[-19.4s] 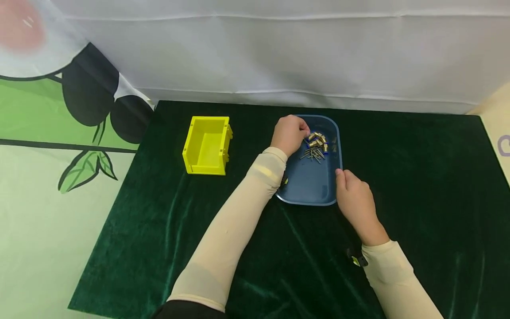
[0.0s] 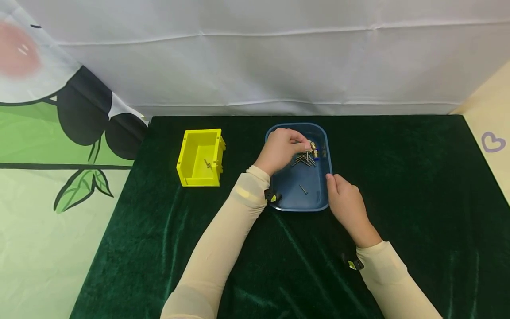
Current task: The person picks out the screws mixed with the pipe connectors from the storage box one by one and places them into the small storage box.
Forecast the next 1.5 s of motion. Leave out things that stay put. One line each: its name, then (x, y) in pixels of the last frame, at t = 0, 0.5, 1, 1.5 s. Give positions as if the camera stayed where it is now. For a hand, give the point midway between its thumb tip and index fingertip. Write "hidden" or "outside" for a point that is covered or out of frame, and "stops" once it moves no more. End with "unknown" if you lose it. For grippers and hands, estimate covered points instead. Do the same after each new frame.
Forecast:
thin metal screw: (308, 156) (261, 148) (206, 153) (208, 163)
left hand: (302, 146) (254, 138) (196, 142) (191, 147)

